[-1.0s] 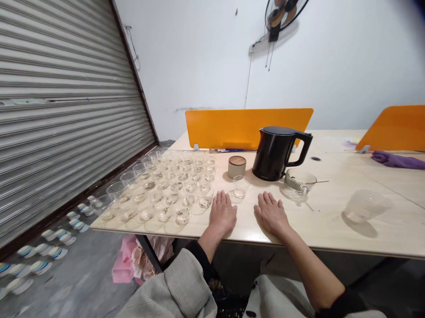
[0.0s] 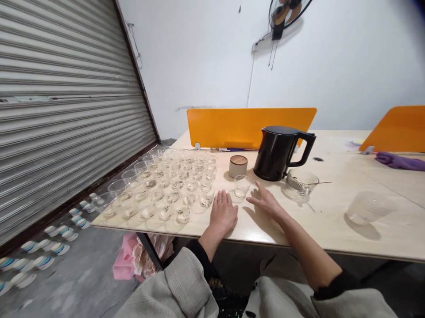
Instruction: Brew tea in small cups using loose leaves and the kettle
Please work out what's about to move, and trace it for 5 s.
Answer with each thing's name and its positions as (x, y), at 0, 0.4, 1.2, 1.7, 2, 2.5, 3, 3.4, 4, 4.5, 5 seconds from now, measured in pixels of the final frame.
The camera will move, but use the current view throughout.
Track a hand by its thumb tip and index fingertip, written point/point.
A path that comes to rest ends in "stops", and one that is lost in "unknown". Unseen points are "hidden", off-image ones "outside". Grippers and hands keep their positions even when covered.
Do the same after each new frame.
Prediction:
long golden spoon: (317, 183) (317, 183) (317, 183) (309, 184) (309, 183) (276, 177) (248, 187) (248, 189) (261, 180) (312, 178) (315, 183)
left hand: (236, 205)/(228, 194) (236, 205)/(228, 194) (236, 207)/(230, 194) (238, 208)/(234, 196) (237, 208)/(234, 196) (239, 207)/(230, 192) (243, 210)/(232, 190) stops
right hand: (247, 198)/(253, 181) (237, 188)/(243, 174) (308, 180)/(325, 176) (317, 179)/(320, 181) (324, 180)/(320, 181) (298, 174)/(292, 176) (251, 182)/(251, 189) (252, 180)/(253, 188) (281, 175)/(276, 178) (330, 174)/(325, 177) unknown

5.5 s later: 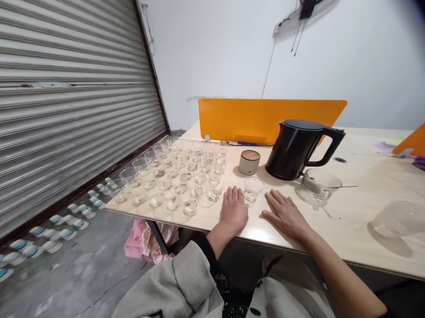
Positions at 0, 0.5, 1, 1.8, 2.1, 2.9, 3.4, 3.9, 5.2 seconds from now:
clear plastic cup: (252, 190) (252, 190) (252, 190) (252, 190) (252, 190) (252, 190) (252, 189) (217, 203) (211, 206)
left hand: (246, 204)/(240, 189) (246, 205)/(238, 191) (247, 205)/(237, 192) (247, 204)/(237, 191) (247, 204)/(237, 191) (247, 205)/(237, 191) (263, 237)/(255, 214) (261, 260)/(265, 238) (261, 261)/(264, 234)

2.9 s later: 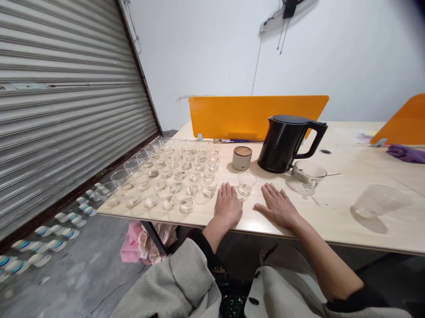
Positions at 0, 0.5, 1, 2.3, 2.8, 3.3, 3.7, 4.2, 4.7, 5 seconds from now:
clear plastic cup: (246, 184) (245, 183) (214, 198) (207, 202) (206, 205) stops
clear plastic cup: hidden hidden hidden hidden hidden hidden hidden (384, 204) (378, 200) (402, 187)
left hand: (242, 198)/(232, 186) (258, 227)/(250, 206) (257, 248)/(260, 227) (257, 250)/(259, 224) (252, 246)/(259, 226) (262, 238)/(263, 220) (265, 217)/(263, 206) stops
right hand: (254, 204)/(261, 187) (243, 184)/(250, 171) (215, 202)/(220, 187) (210, 212)/(217, 197) (209, 213)/(215, 199) (305, 209)/(307, 200) (400, 211)/(394, 203) (397, 199)/(391, 204) (394, 196)/(391, 201) (419, 188)/(414, 192)

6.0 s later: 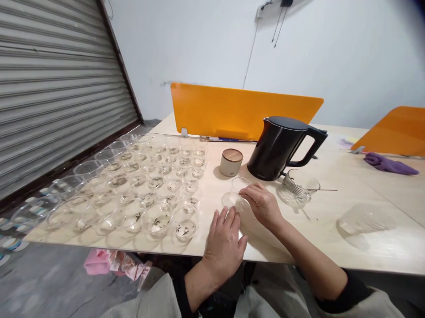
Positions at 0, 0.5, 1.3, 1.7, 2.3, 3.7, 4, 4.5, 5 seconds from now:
ceramic tea canister: (230, 165) (230, 165) (229, 164) (229, 165) (239, 160) (242, 226) (249, 222) stops
round wooden lid: (232, 155) (232, 155) (231, 155) (232, 155) (243, 150) (251, 218) (278, 205) (282, 220) (284, 221)
left hand: (245, 234)/(240, 214) (245, 236)/(241, 213) (247, 236)/(242, 214) (249, 236)/(242, 214) (247, 236)/(242, 214) (255, 235)/(237, 205) (254, 243)/(237, 206) stops
right hand: (243, 194)/(239, 195) (239, 195)/(234, 192) (225, 162)/(234, 147) (225, 162)/(232, 149) (236, 156)/(244, 144) (241, 221)/(244, 197) (275, 207)/(268, 187) (272, 223)/(277, 204) (321, 188)/(322, 188)

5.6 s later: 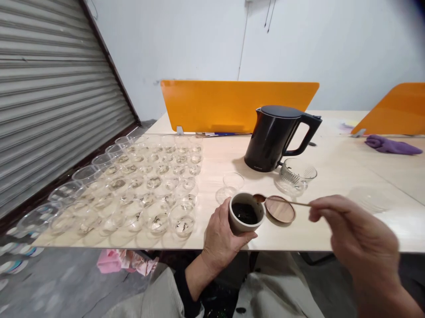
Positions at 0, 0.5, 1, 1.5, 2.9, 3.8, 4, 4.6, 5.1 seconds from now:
long golden spoon: (286, 201) (258, 219) (267, 203) (267, 187) (306, 176) stops
black electric kettle: (272, 139) (272, 139) (272, 139) (272, 139) (272, 139) (284, 141) (286, 141) (291, 139) (297, 136)
right hand: (319, 206)/(310, 203) (280, 218)/(272, 219) (298, 199)/(292, 196) (297, 181)/(293, 182) (322, 173)/(319, 175) unknown

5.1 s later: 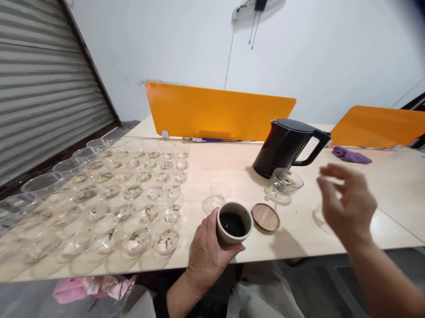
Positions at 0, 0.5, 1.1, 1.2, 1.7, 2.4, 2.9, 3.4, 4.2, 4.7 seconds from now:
ceramic tea canister: (234, 224) (233, 224) (225, 228) (225, 228) (223, 229) (234, 229) (246, 174) (225, 160) (226, 164) (228, 168)
round wooden lid: (266, 216) (261, 214) (238, 218) (236, 218) (229, 220) (245, 220) (259, 164) (229, 150) (230, 154) (231, 159)
left hand: (239, 243)/(219, 209) (238, 244)/(218, 208) (245, 242)/(218, 208) (244, 242)/(218, 208) (243, 242)/(219, 209) (247, 254)/(222, 212) (230, 245)/(228, 229) (232, 245)/(229, 231) (232, 246)/(229, 228) (227, 219)/(211, 193)
right hand: (319, 175)/(328, 160) (254, 220)/(256, 198) (230, 237)/(228, 197) (227, 239)/(225, 199) (222, 243)/(220, 205) (242, 236)/(242, 200) (248, 174)/(260, 145) (221, 157)/(229, 140) (223, 162)/(229, 146) (226, 167)/(227, 151)

